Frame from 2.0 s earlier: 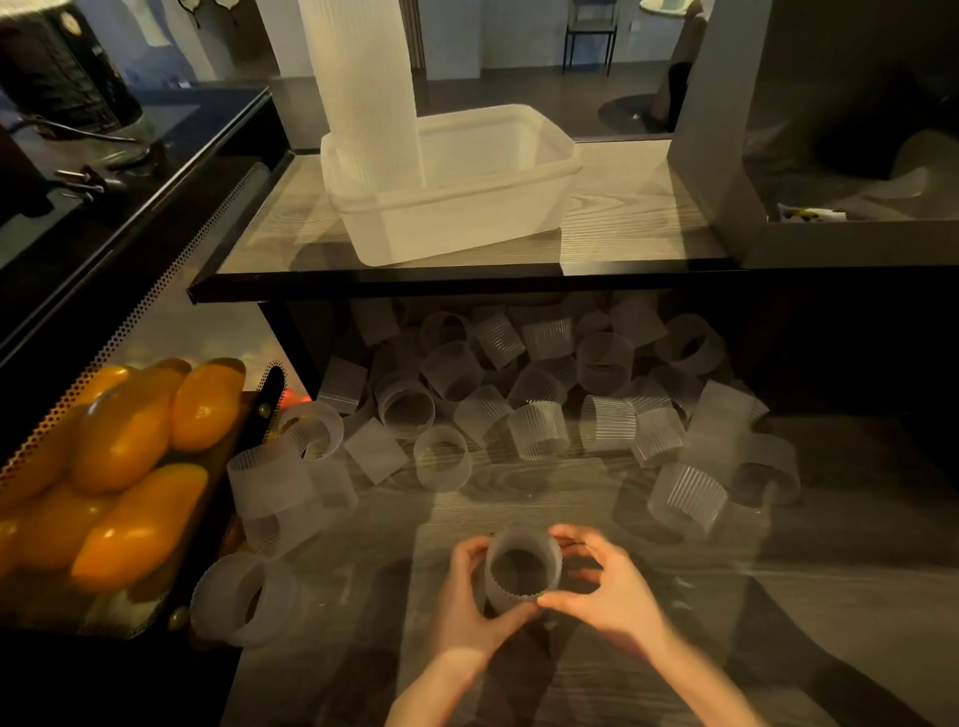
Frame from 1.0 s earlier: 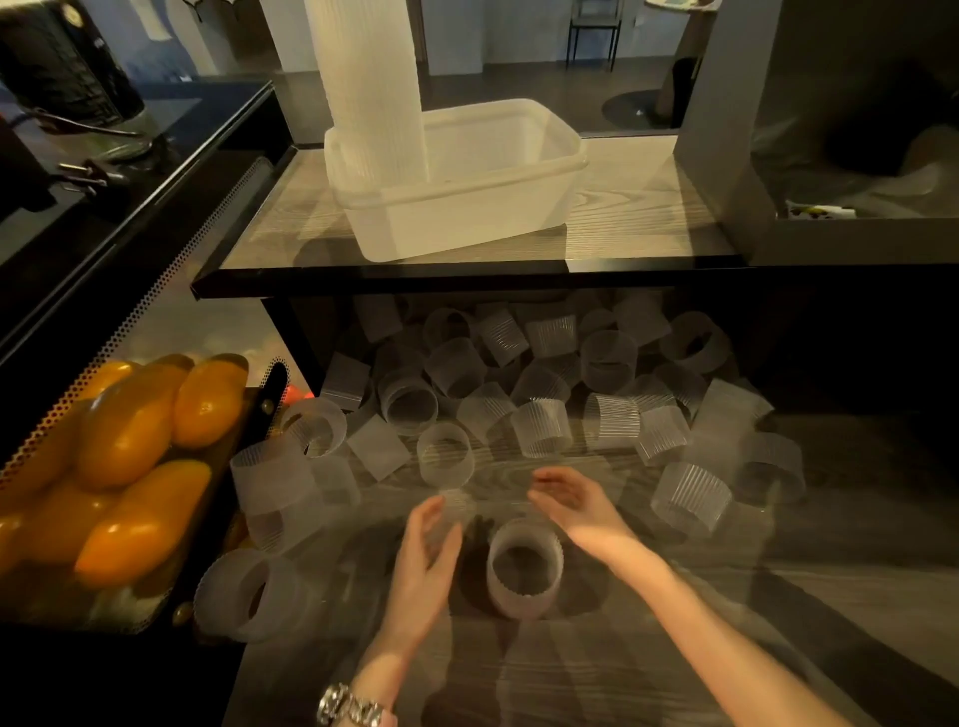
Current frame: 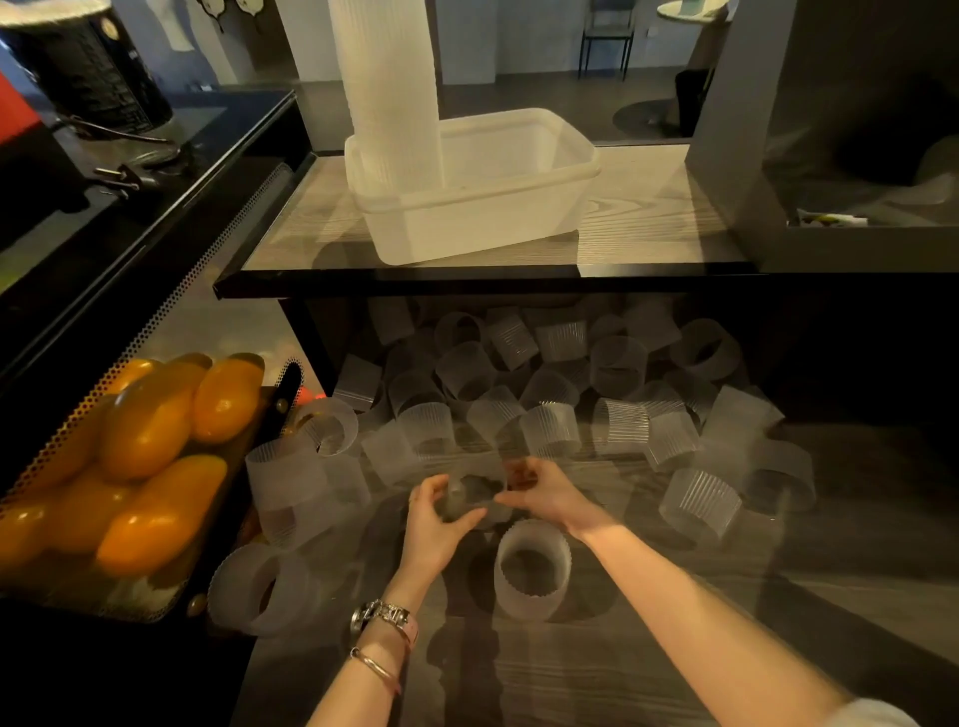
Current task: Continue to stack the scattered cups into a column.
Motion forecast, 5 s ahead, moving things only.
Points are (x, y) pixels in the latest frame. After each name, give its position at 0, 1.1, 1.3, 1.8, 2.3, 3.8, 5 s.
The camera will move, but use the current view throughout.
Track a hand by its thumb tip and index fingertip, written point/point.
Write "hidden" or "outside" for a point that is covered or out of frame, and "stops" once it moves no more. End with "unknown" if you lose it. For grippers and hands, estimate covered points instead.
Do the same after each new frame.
stack of translucent ribbed cups: (532, 570) (530, 582) (531, 581) (540, 556) (549, 530) (549, 535) (548, 541)
translucent ribbed cup: (472, 496) (533, 562) (535, 562) (543, 544) hidden hidden hidden
translucent ribbed cup: (550, 430) (550, 430) (550, 430) (550, 430) (550, 430) (553, 431) (551, 521)
left hand: (484, 513)/(456, 477) (548, 618)/(508, 543) (550, 619)/(508, 546) (556, 594)/(519, 527) (569, 565)/(530, 502) (551, 464)/(530, 401) (558, 560)/(531, 502)
right hand: (492, 496)/(501, 463) (558, 599)/(563, 539) (561, 608)/(567, 545) (564, 587)/(570, 528) (595, 505)/(582, 467) (565, 461)/(578, 411) (567, 545)/(577, 504)

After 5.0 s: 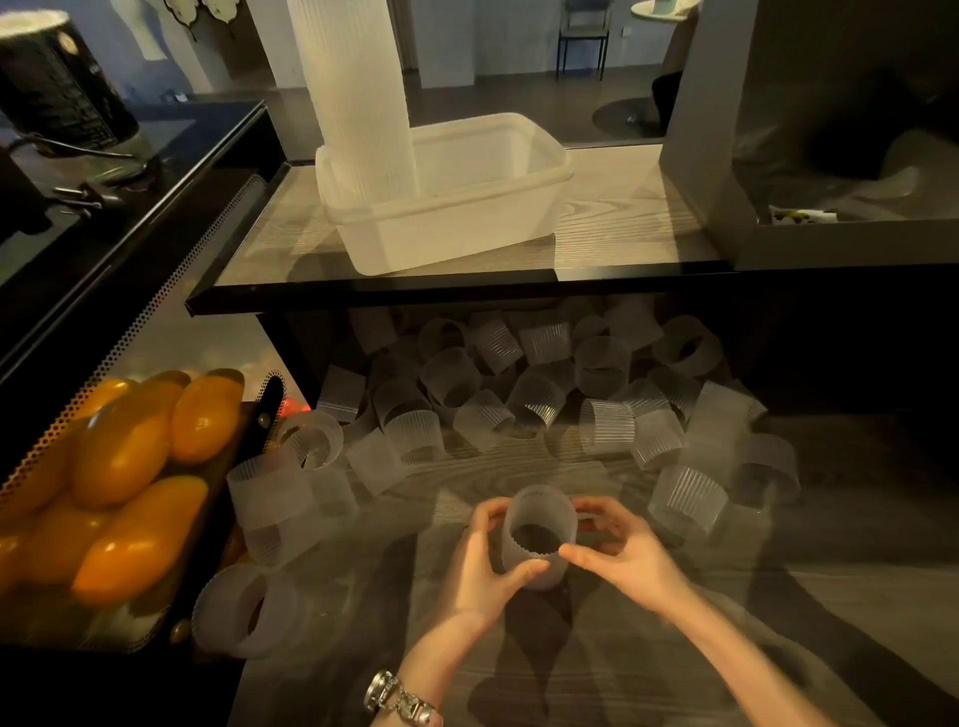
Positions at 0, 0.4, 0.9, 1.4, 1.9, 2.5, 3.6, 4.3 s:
translucent ribbed cup: (482, 420) (482, 420) (479, 421) (486, 443) (508, 484) (537, 449) (545, 527) hidden
left hand: (548, 566)/(519, 508) (517, 502)/(502, 472) (484, 468)/(462, 424) (484, 480)/(464, 428) (510, 512)/(489, 469) (531, 469)/(508, 429) (550, 576)/(518, 517) (631, 472)/(622, 434)
right hand: (556, 549)/(565, 507) (549, 468)/(542, 457) (498, 429)/(506, 408) (500, 466)/(505, 418) (519, 501)/(523, 459) (548, 473)/(551, 408) (558, 562)/(559, 490) (689, 499)/(714, 466)

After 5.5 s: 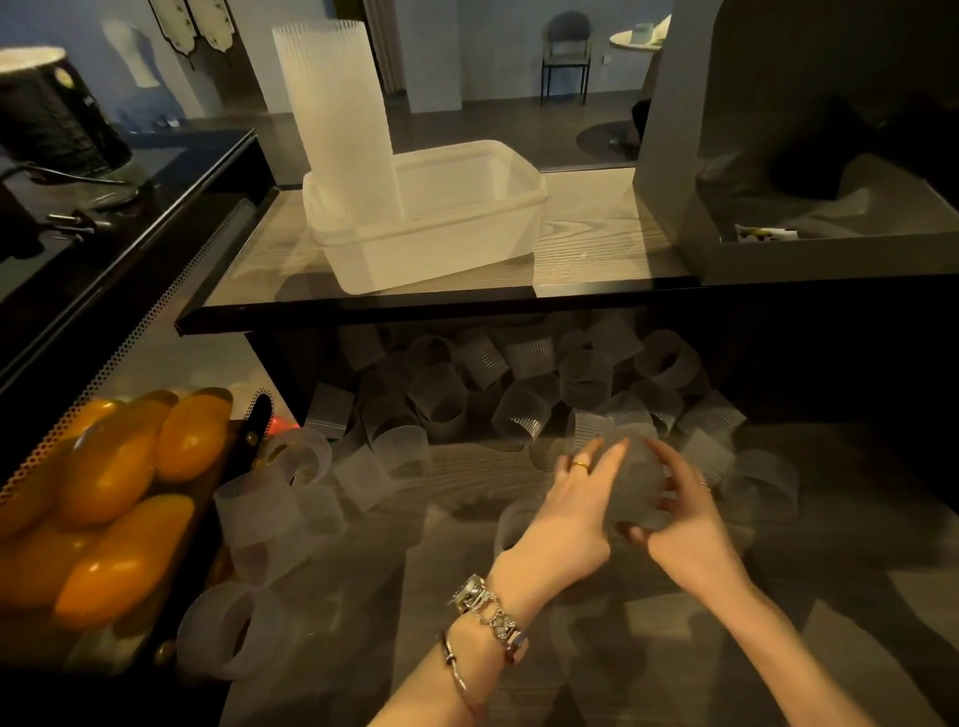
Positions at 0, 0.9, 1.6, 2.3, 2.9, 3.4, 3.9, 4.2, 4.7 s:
stack of translucent ribbed cups: (524, 543) (524, 543) (527, 562) (561, 561) stops
translucent ribbed cup: (635, 483) (528, 531) (529, 544) hidden hidden hidden hidden hidden hidden
translucent ribbed cup: (689, 458) (689, 458) (689, 458) (655, 486) (580, 463) (566, 479) (567, 520) (566, 542) (564, 542)
left hand: (590, 521)/(622, 434) (544, 569)/(508, 483) (542, 581)/(510, 509) (567, 480)/(568, 473) (574, 486)/(571, 486) (567, 516)/(541, 447) (580, 566)/(547, 494) (568, 591)/(544, 521) (583, 585)/(548, 509)
right hand: (607, 526)/(631, 438) (535, 575)/(533, 490) (541, 585)/(539, 502) (637, 496)/(660, 445) (569, 480)/(605, 442) (577, 518)/(596, 457) (575, 566)/(582, 483) (574, 594)/(582, 511) (571, 571)/(581, 508)

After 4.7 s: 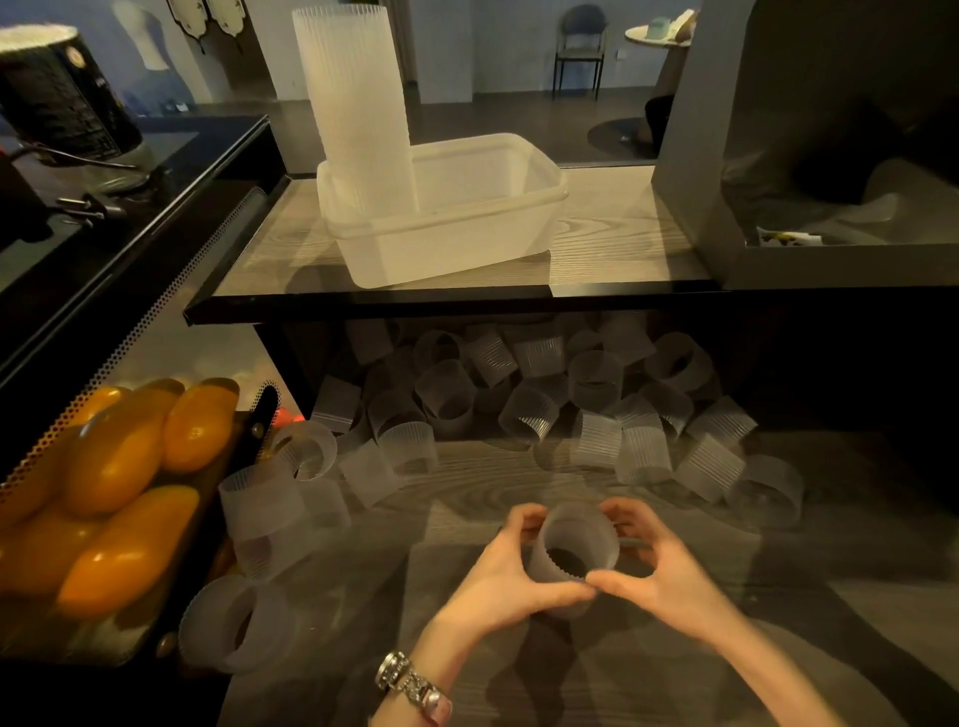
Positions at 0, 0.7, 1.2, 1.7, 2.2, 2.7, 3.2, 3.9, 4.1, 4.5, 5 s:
translucent ribbed cup: (595, 441) (598, 439) (595, 438) (561, 472) (551, 467) (564, 494) (581, 538) (576, 546) hidden hidden hidden
left hand: (593, 591)/(557, 512) (580, 464)/(574, 437) (583, 453)/(591, 413) (573, 504)/(541, 461) (554, 495)/(532, 456) (573, 500)/(544, 463) (587, 575)/(558, 505) (594, 593)/(561, 512) (580, 491)/(571, 478) (611, 464)/(599, 453) (620, 473)/(614, 441)
right hand: (580, 576)/(591, 512) (604, 462)/(625, 443) (603, 461)/(597, 455) (571, 507)/(583, 489) (552, 491)/(561, 445) (576, 500)/(579, 465) (588, 576)/(599, 518) (596, 590)/(601, 529) (613, 544)/(614, 500) (659, 448)/(685, 418) (632, 478)/(653, 433)

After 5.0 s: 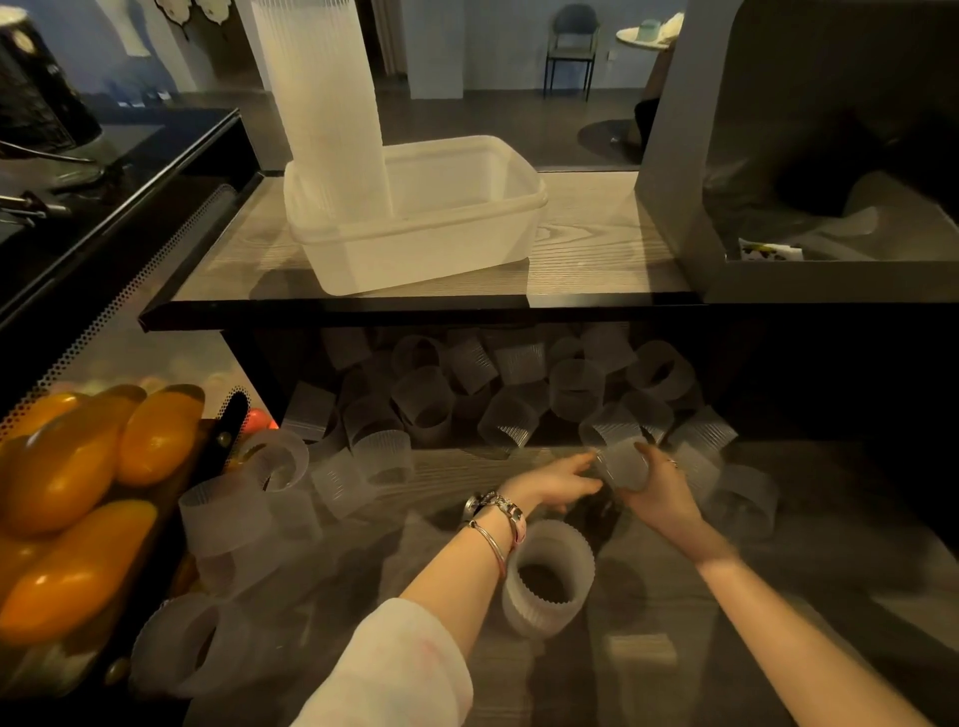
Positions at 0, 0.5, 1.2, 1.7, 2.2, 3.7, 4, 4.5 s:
stack of translucent ribbed cups: (548, 580) (548, 580) (548, 580) (548, 580) (548, 580) (552, 584) (551, 579) (502, 569)
translucent ribbed cup: (623, 466) (593, 470) (556, 497) (540, 502) (541, 490) (553, 570) (554, 568) (499, 558)
left hand: (598, 486)/(593, 452) (575, 497)/(574, 461) (547, 524)/(543, 460) (549, 522)/(527, 471) (548, 500)/(527, 463) (557, 621)/(530, 535) (558, 624)/(532, 532) (510, 613)/(476, 525)
right hand: (611, 490)/(633, 443) (590, 508)/(608, 445) (552, 537)/(570, 473) (545, 534)/(558, 487) (553, 493)/(546, 478) (565, 636)/(571, 548) (563, 633)/(570, 547) (510, 614)/(519, 529)

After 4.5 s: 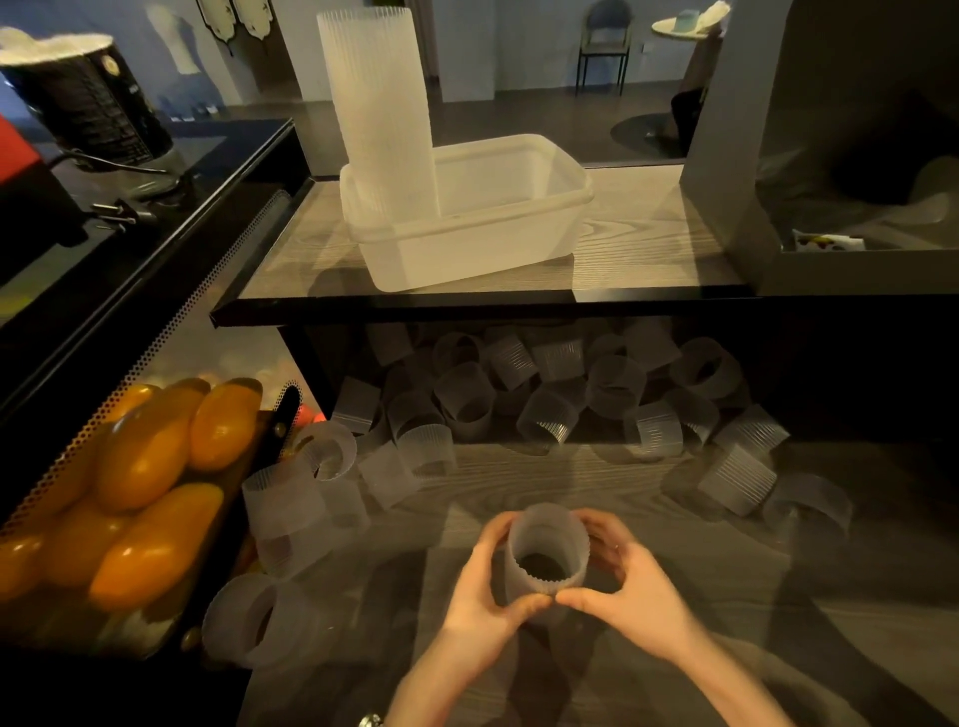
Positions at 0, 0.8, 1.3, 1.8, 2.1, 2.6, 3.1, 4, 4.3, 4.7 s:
translucent ribbed cup: (427, 451) (424, 453) (436, 450) (465, 472) (493, 509) (511, 483) (536, 476) (539, 551) (540, 551) hidden
left hand: (557, 603)/(522, 516) (423, 494)/(406, 447) (435, 496)/(420, 446) (466, 512)/(451, 451) (490, 541)/(475, 489) (511, 502)/(491, 468) (529, 478)/(514, 446) (543, 602)/(506, 531) (543, 601)/(505, 531) (488, 623)/(453, 550)
right hand: (556, 605)/(565, 522) (492, 464)/(486, 461) unknown

